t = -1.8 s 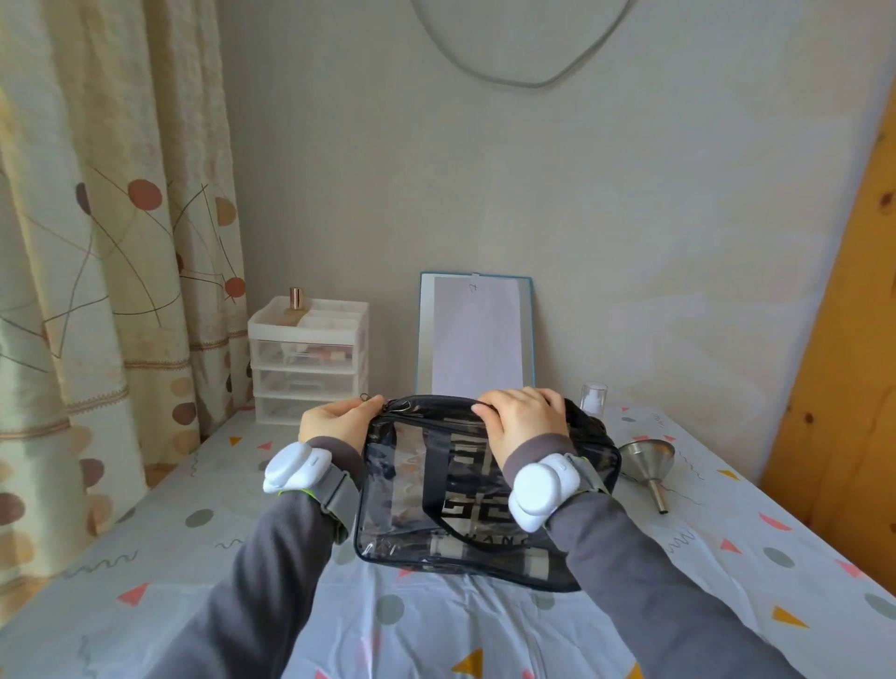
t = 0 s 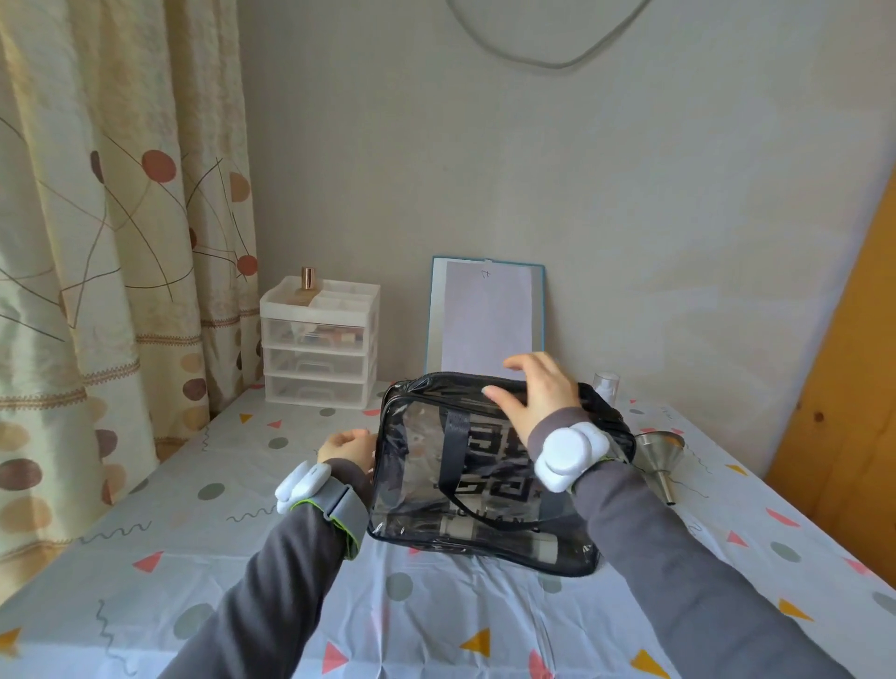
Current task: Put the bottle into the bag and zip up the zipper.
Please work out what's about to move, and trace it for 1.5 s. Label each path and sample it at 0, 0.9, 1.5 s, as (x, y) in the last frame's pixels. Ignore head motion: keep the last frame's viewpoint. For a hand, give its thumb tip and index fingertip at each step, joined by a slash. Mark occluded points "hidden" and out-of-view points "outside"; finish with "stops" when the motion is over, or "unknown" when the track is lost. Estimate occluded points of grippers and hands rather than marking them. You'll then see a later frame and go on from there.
clear black-trimmed zipper bag: (493, 473) (496, 466) (437, 435)
left hand: (379, 437)/(373, 437) (408, 469)/(400, 457) (341, 448)/(342, 442)
right hand: (488, 381)/(505, 364) (566, 514)/(587, 502) (529, 455)/(529, 459)

